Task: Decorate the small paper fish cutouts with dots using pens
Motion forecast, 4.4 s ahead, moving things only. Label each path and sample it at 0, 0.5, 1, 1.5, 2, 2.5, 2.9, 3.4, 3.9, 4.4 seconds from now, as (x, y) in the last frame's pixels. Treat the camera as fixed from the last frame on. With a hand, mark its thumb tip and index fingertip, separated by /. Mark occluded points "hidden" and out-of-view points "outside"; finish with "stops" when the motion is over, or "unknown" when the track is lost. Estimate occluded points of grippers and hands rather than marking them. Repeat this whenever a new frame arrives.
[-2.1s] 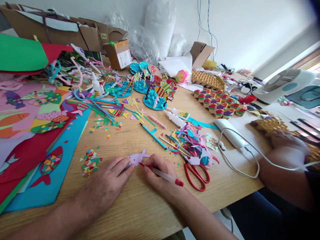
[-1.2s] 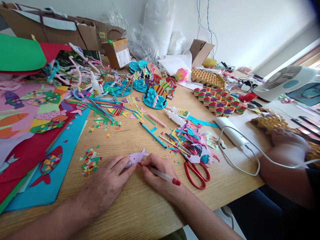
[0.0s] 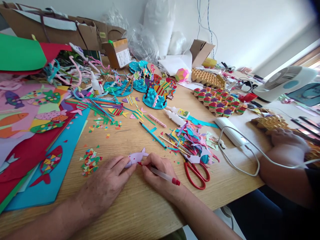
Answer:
red-capped pen: (159, 173) (160, 173) (160, 173) (160, 173) (159, 173) (160, 173) (161, 173) (161, 173) (159, 173) (168, 170)
right hand: (145, 167)/(145, 170) (145, 167)/(145, 170) (145, 168)/(144, 170) (145, 167)/(144, 170) (144, 167)/(144, 170) (145, 167)/(145, 170) (145, 167)/(145, 170) (145, 167)/(145, 170) (145, 167)/(145, 170) (151, 163)/(150, 166)

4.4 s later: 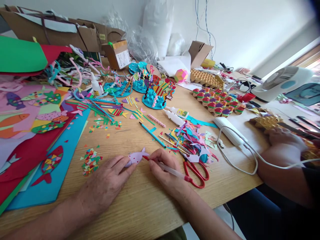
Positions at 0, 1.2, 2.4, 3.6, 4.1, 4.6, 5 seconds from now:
red-capped pen: (167, 169) (153, 121) (157, 130) stops
black-capped pen: hidden hidden (171, 144) (154, 128) (149, 125) (148, 127) (170, 169)
lilac paper fish with dots: (135, 157) (135, 158) (136, 160) (136, 166) (136, 166) (136, 166) (136, 164)
plain lilac paper scrap: (193, 158) hidden hidden (184, 178) (172, 165) stops
left hand: (122, 172)/(137, 165) (116, 168)/(134, 166) (119, 169)/(135, 168) (154, 120)/(152, 123) (140, 116)/(144, 120) (138, 120)/(142, 123) (158, 147)/(158, 154)
right hand: (150, 162)/(150, 165) (148, 125)/(148, 125) (184, 143)/(183, 143) (174, 155)/(168, 147) (195, 143)/(190, 144) (199, 146)/(198, 143) (155, 170)/(151, 163)

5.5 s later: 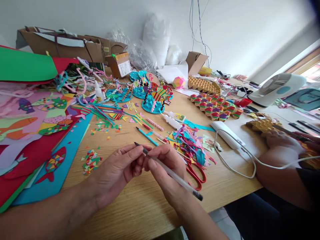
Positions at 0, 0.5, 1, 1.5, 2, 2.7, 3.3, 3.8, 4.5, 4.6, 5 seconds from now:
black-capped pen: (169, 171) (159, 177) (154, 187) stops
left hand: (145, 148)/(150, 153) (116, 167)/(132, 167) (117, 170)/(132, 169) stops
right hand: (151, 159)/(150, 159) (143, 171)/(140, 170) (140, 173)/(136, 175) stops

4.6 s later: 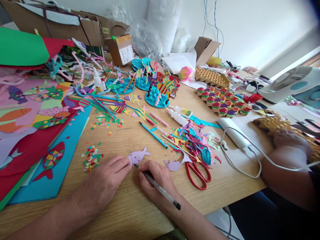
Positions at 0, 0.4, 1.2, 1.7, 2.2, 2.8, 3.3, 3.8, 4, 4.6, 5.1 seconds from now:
black-capped pen: (158, 186) (158, 186) (158, 186) (159, 185) (159, 185) (159, 185) (159, 184) (178, 174) (165, 164) (158, 172) (161, 166)
left hand: (118, 170)/(133, 166) (118, 170)/(133, 166) (117, 169)/(133, 166) (118, 171)/(134, 167) (118, 169)/(133, 166) (118, 169)/(134, 166) (118, 170)/(133, 167) (123, 168)/(133, 170) (124, 167)/(133, 168) (118, 168)/(134, 165) (118, 168)/(132, 168)
right hand: (144, 173)/(139, 174) (144, 172)/(140, 174) (144, 172)/(140, 175) (144, 172)/(140, 174) (144, 172)/(140, 175) (144, 171)/(141, 174) (144, 172)/(141, 174) (154, 164)/(150, 164) (147, 160)/(145, 160) (142, 166)/(141, 168) (147, 163)/(145, 165)

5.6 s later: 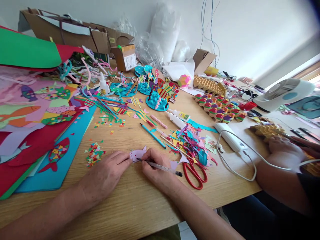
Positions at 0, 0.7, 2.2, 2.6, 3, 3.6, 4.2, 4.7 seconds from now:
black-capped pen: (159, 167) (158, 169) (155, 169) (155, 168) (156, 169) (162, 162) (163, 164) (165, 154)
right hand: (146, 162)/(144, 164) (143, 164)/(141, 164) (142, 164)/(140, 165) (142, 164)/(140, 165) (142, 164)/(140, 165) (146, 158)/(146, 159) (147, 159)/(146, 160) (150, 154)/(149, 153)

